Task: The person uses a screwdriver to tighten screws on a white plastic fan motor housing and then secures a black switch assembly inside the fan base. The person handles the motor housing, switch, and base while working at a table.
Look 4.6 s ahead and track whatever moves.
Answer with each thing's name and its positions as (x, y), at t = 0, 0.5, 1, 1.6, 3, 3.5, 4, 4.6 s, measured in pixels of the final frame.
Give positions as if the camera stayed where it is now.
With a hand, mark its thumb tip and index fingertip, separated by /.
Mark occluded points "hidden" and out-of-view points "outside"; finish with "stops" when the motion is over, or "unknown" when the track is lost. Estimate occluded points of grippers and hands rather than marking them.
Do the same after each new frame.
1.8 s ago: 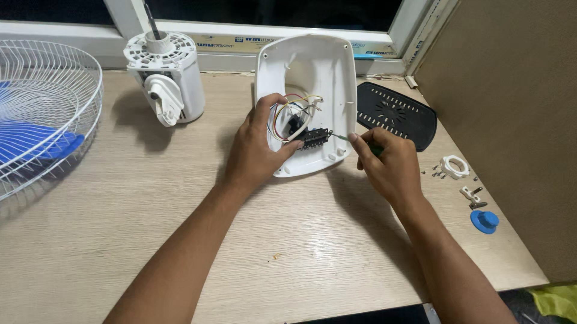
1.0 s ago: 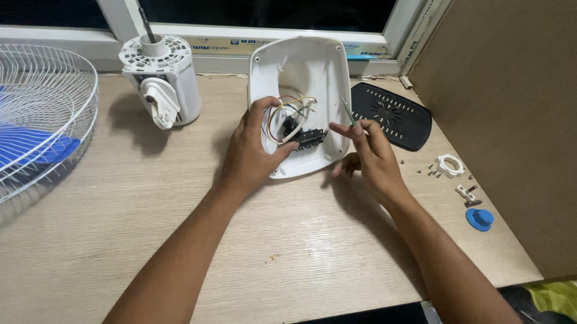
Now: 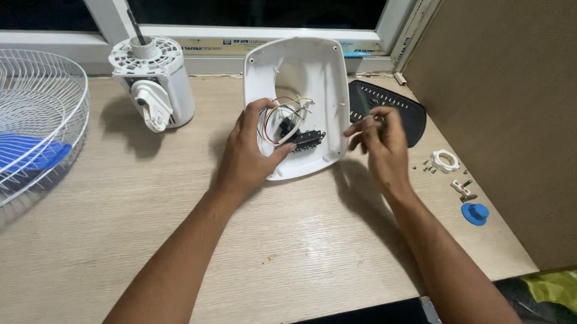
green-handled screwdriver: (368, 112) (478, 112) (437, 145) (428, 135) (331, 146) (338, 143) (371, 123) (359, 128)
left hand: (293, 149)/(272, 105) (294, 150)/(273, 105) (294, 152)/(273, 107) (293, 148)/(275, 108) (286, 152)/(284, 149) (288, 147)/(278, 139) (281, 131)/(264, 131) (285, 131)/(273, 130)
right hand: (369, 115)/(364, 117) (469, 124)/(467, 113) (431, 161)/(426, 156) (421, 147)/(420, 145) (312, 141)/(311, 136) (319, 133)/(314, 131) (356, 115)/(351, 117) (342, 120)/(342, 118)

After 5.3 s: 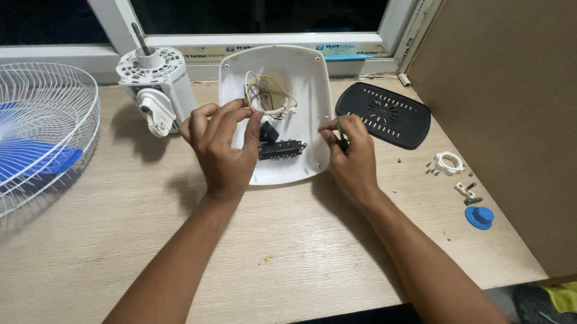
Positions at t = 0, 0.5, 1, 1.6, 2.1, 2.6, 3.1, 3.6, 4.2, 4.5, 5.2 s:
white plastic fan base: (275, 114) (260, 112) (252, 116) (264, 114) (260, 116) (253, 118) (252, 114) (262, 111) (278, 117) (285, 115) (286, 116)
green-handled screwdriver: (342, 138) (327, 141) (321, 145) (323, 143) (320, 143) (311, 147) (306, 153) (321, 143) (338, 134) (336, 146) (305, 153)
small black wired capacitor: (269, 132) (258, 131) (252, 136) (259, 133) (270, 133) (255, 132) (259, 141) (264, 136) (285, 142) (291, 142) (284, 141)
left hand: (262, 114)/(250, 115) (235, 99)/(191, 81) (220, 96)/(206, 96) (245, 118)/(226, 99) (259, 122)/(247, 123) (243, 107)/(243, 96) (258, 117)/(254, 110) (249, 117)/(192, 72) (247, 116)/(219, 92) (279, 164)/(258, 116) (278, 125)/(257, 85)
right hand: (325, 133)/(321, 131) (311, 141)/(308, 137) (308, 146)/(305, 133) (308, 145)/(304, 141) (304, 147)/(302, 140) (296, 150)/(298, 140) (291, 152)/(292, 144) (304, 142)/(306, 132) (320, 126)/(322, 122) (310, 139)/(308, 135) (290, 164)/(285, 160)

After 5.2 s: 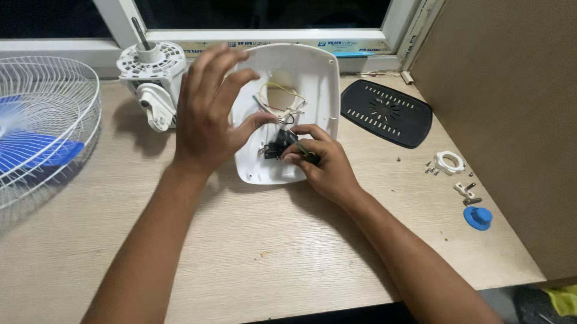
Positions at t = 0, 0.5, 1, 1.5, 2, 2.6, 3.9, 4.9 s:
white plastic fan base: (286, 112) (290, 111) (283, 114) (280, 118) (298, 110) (291, 112) (285, 123) (293, 119)
green-handled screwdriver: (305, 150) (304, 151) (303, 150) (307, 149) (311, 137) (314, 130) stops
small black wired capacitor: (284, 138) (283, 137) (282, 140) (285, 135) (289, 125) (287, 123) (287, 131) (285, 128)
left hand: (278, 121)/(256, 81) (276, 129)/(263, 104) (271, 125)/(265, 96) (266, 104)/(278, 58) (262, 94)/(264, 32) (270, 118)/(230, 69) (283, 159)/(246, 67) (264, 125)/(229, 79)
right hand: (289, 161)/(285, 157) (289, 158)/(286, 156) (288, 161)/(284, 160) (292, 156)/(287, 153) (294, 143)/(291, 140) (294, 135)/(290, 134) (296, 140)/(292, 141) (293, 137)/(288, 137)

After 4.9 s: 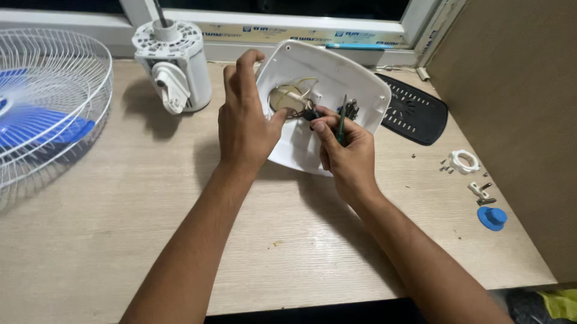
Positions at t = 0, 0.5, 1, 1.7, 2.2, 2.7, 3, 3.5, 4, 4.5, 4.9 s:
white plastic fan base: (319, 105) (321, 103) (317, 105) (314, 105) (317, 107) (321, 107) (320, 109) (313, 107) (309, 104) (307, 104) (304, 101)
small black wired capacitor: (310, 114) (309, 113) (309, 121) (311, 122) (311, 122) (310, 117) (307, 119) (296, 113) (289, 107) (288, 103) (288, 102)
left hand: (288, 110)/(259, 58) (309, 120)/(266, 59) (307, 117)/(261, 62) (302, 115)/(259, 62) (304, 116)/(299, 80) (307, 132)/(305, 106) (307, 110)/(314, 96) (302, 125)/(291, 111) (294, 116)/(283, 105) (289, 109)/(282, 98) (288, 106)/(282, 97)
right hand: (318, 124)/(312, 124) (315, 126)/(311, 127) (315, 132)/(318, 130) (329, 126)/(326, 121) (325, 126)/(321, 128) (332, 122)/(320, 125) (328, 123)/(317, 127) (333, 120)/(322, 128) (331, 121)/(319, 127) (325, 127)/(321, 126) (317, 134)/(315, 131)

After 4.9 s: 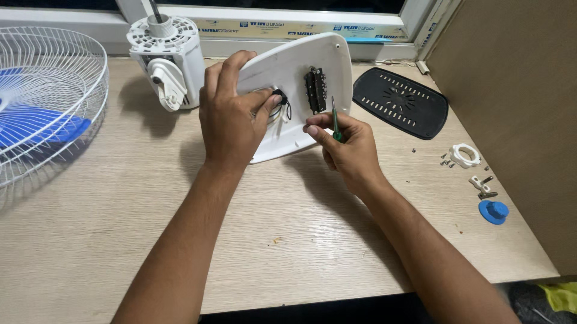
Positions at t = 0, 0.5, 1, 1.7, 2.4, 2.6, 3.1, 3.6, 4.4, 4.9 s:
white plastic fan base: (296, 95) (293, 94) (289, 88) (286, 86) stops
green-handled screwdriver: (335, 122) (334, 123) (302, 93) (300, 89) stops
small black wired capacitor: (279, 96) (278, 96) (275, 93) (273, 92) (274, 91) (273, 92) (271, 95) (274, 96) (271, 92) (270, 89)
left hand: (280, 101)/(272, 91) (278, 101)/(272, 92) (274, 99)/(266, 92) (268, 98)/(265, 90) (267, 97)/(264, 89) (268, 98)/(264, 89) (281, 109)/(267, 90) (259, 106)/(264, 93) (277, 99)/(257, 92) (273, 97)/(256, 94)
right hand: (309, 129)/(307, 125) (307, 130)/(306, 126) (282, 99)/(283, 90) (275, 90)/(276, 86) (276, 89)/(280, 85) (275, 90)/(278, 89) (276, 90)/(278, 87) (279, 90)/(281, 88) (280, 89)/(280, 90) (277, 86)/(277, 88)

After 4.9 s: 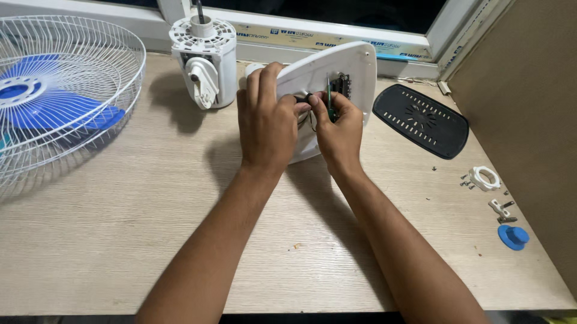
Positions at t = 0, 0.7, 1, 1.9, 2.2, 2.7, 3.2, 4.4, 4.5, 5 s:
green-handled screwdriver: (330, 101) (328, 98) (335, 97) (327, 103) (327, 104) (327, 108) (326, 106) (334, 112) (334, 111) (327, 107)
left hand: (306, 107)/(290, 103) (305, 105)/(300, 93) stops
right hand: (311, 97)/(310, 99) (308, 96)/(307, 96) (319, 94)/(315, 93) (330, 112)/(330, 105) (333, 114)/(329, 106) (326, 111)/(332, 103) (325, 109)/(331, 106) (321, 114)/(335, 106) (322, 112)/(335, 106) (321, 108)/(329, 106)

